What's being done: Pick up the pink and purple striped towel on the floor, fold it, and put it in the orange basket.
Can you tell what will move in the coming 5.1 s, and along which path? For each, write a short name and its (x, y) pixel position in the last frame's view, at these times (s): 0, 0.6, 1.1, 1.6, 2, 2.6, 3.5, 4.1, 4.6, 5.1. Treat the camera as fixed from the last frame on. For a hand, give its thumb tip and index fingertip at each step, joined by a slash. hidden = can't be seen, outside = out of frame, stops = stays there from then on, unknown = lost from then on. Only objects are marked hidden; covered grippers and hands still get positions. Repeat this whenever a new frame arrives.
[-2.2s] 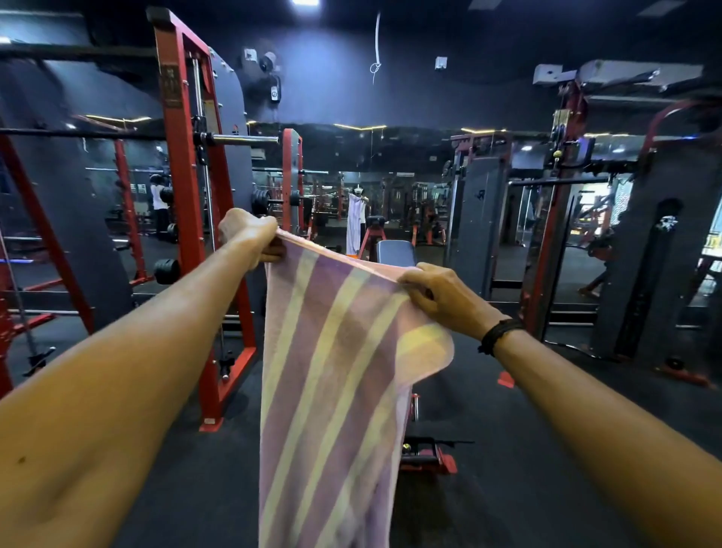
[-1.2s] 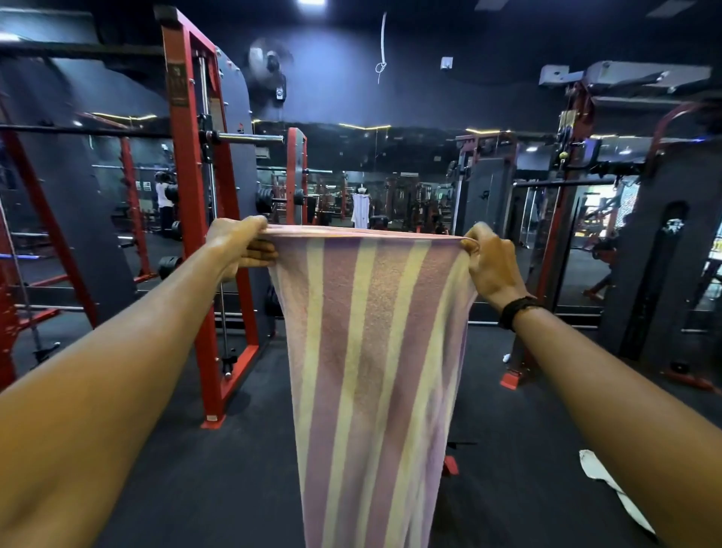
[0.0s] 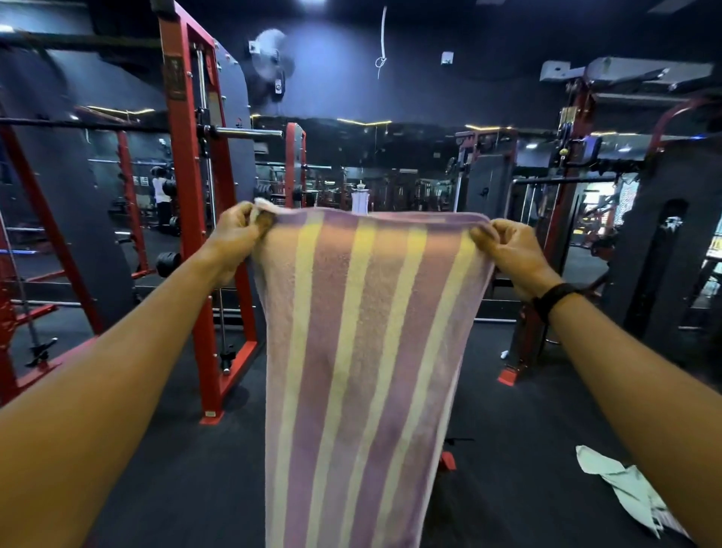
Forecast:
pink and purple striped towel: (363, 373) (374, 413) (347, 399) (341, 421) (353, 419) (367, 398) (355, 411) (368, 398) (369, 428) (357, 431)
left hand: (274, 212)/(277, 215) (338, 321)/(328, 321) (312, 300)/(304, 306) (292, 354)/(284, 346) (307, 325)/(301, 317) (307, 275)/(295, 247) (303, 269)/(300, 250) (273, 261)/(270, 257) (322, 275)/(314, 285) (374, 273)/(368, 267)
right hand: (469, 231)/(470, 241) (436, 335)/(428, 324) (443, 287)/(418, 295) (420, 371)/(410, 363) (428, 329)/(419, 321) (439, 273)/(442, 267) (436, 286)/(436, 280) (450, 265)/(454, 258) (419, 285)/(429, 281) (379, 309)/(378, 284)

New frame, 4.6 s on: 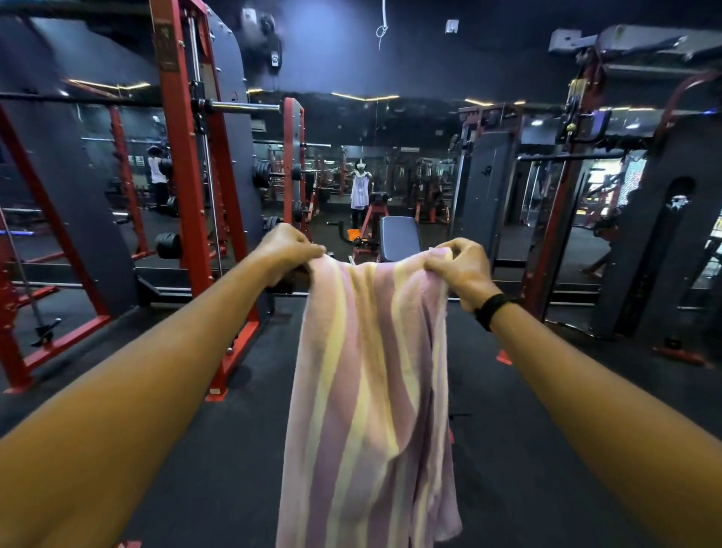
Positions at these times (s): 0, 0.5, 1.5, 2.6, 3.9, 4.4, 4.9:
pink and purple striped towel: (372, 401) (361, 403) (378, 355) (383, 378) (386, 354) (391, 330) (393, 346)
left hand: (324, 251)/(316, 260) (377, 247)/(371, 241) (384, 244)/(370, 245) (370, 309)/(363, 279) (359, 272)/(351, 265) (372, 327)/(365, 299) (366, 317)/(330, 266)
right hand: (423, 260)/(432, 257) (382, 284)/(381, 259) (416, 255)/(412, 253) (413, 296)/(407, 285) (417, 301)/(409, 281) (404, 284)/(411, 272) (401, 285)/(407, 286)

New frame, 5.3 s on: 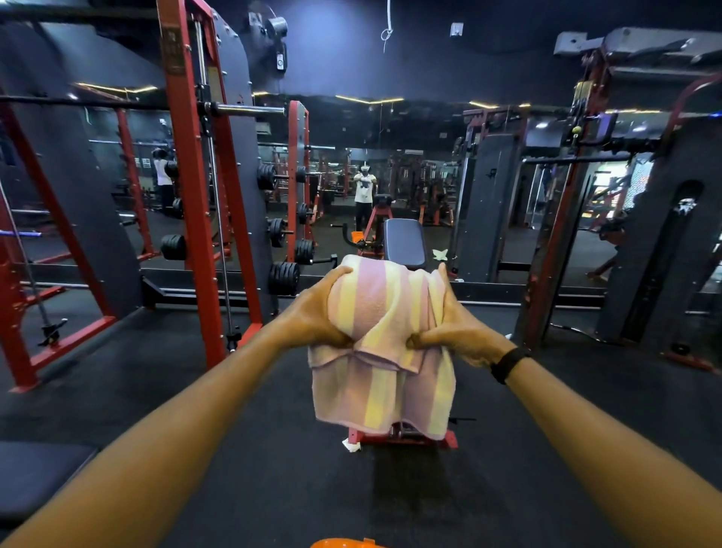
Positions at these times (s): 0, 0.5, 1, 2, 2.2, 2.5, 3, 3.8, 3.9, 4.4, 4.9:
pink and purple striped towel: (384, 345) (383, 286) (373, 320) (369, 354) (373, 360) (375, 381) (375, 474) outside outside outside outside
left hand: (354, 345)/(351, 269) (345, 305)/(311, 261) (326, 281)/(352, 302) (359, 330)/(348, 318) (345, 309)/(345, 328) (331, 332)/(328, 341) (340, 434)/(340, 438) outside outside outside outside
right hand: (414, 349)/(434, 268) (417, 317)/(421, 277) (423, 348)/(403, 312) (394, 354)/(391, 332) (397, 355)/(396, 333) (395, 359)/(407, 338) (393, 461)/(402, 439) outside outside outside outside

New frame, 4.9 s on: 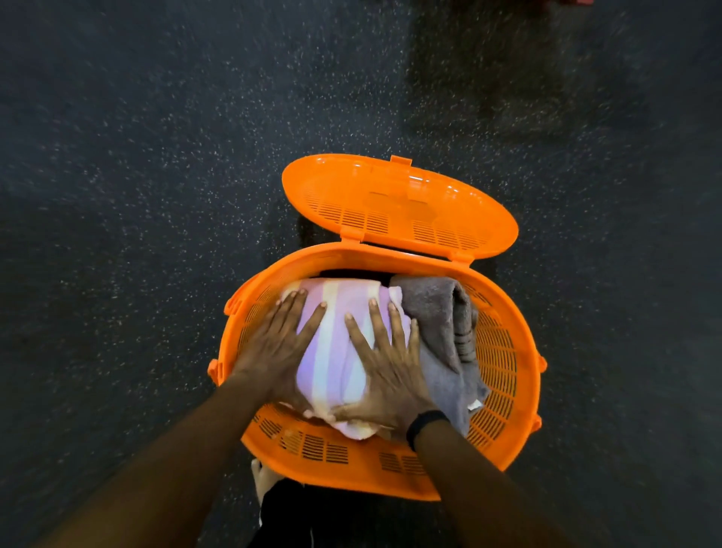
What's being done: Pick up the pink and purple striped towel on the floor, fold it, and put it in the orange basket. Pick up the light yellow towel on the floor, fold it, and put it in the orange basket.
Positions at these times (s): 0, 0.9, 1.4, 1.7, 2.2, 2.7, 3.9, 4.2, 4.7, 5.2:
pink and purple striped towel: (341, 348) (437, 525) (437, 525) hidden hidden hidden hidden hidden hidden hidden

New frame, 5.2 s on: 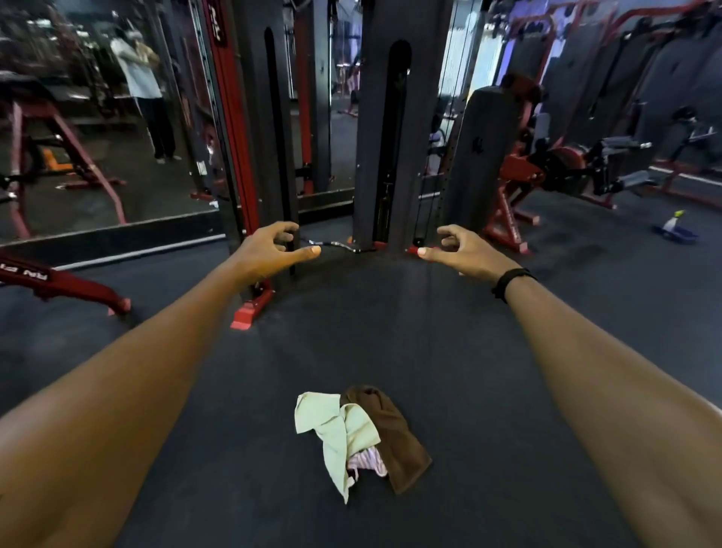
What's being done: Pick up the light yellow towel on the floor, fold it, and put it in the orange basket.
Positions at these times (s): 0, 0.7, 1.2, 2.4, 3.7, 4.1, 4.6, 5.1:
light yellow towel: (336, 433) (336, 433) (336, 433) (344, 382) (301, 239) (178, 270) outside outside
left hand: (318, 250)/(300, 228) (329, 321)/(319, 320) (334, 396)/(327, 396) (312, 327)/(303, 325) (157, 143)/(122, 144) outside unknown
right hand: (417, 246)/(436, 228) (368, 338)/(379, 335) (370, 421)/(380, 419) (367, 365)/(367, 364) (275, 132)/(269, 135) (103, 102)/(94, 104) outside unknown

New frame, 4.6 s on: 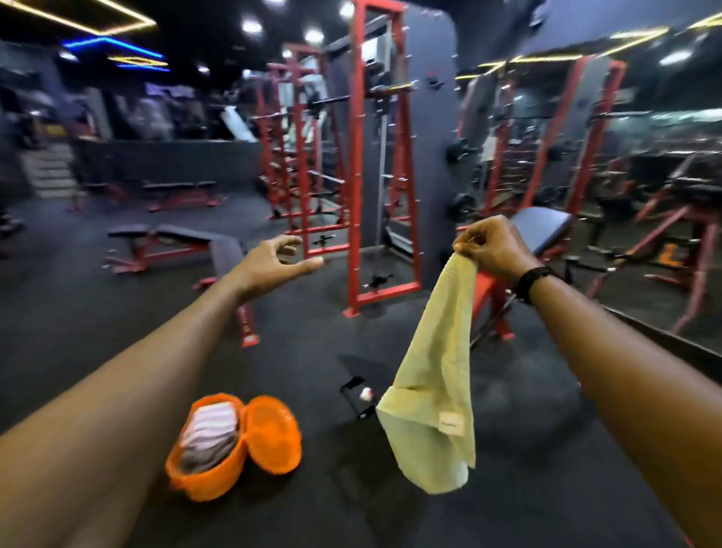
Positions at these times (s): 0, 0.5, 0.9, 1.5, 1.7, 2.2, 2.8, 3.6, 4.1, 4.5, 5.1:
light yellow towel: (434, 390) (272, 405) (145, 400) (123, 338) (135, 316) (135, 291) (145, 277) (128, 273) (133, 273) (127, 268) (107, 253)
left hand: (327, 261)/(305, 243) (52, 299)/(40, 281) outside outside (21, 238)/(28, 234) (99, 239)/(102, 244) (125, 245)/(108, 248) (119, 209)/(127, 212) (97, 208)/(101, 206) (94, 197)/(94, 194) (76, 181)/(78, 179)
right hand: (460, 250)/(459, 250) (234, 273)/(236, 273) (99, 281)/(95, 280) (90, 248)/(92, 248) (106, 240)/(110, 241) (122, 227)/(130, 226) (131, 194)/(132, 196) (78, 212)/(100, 219) (105, 198)/(109, 202) (131, 205)/(128, 204) (107, 203)/(111, 209)

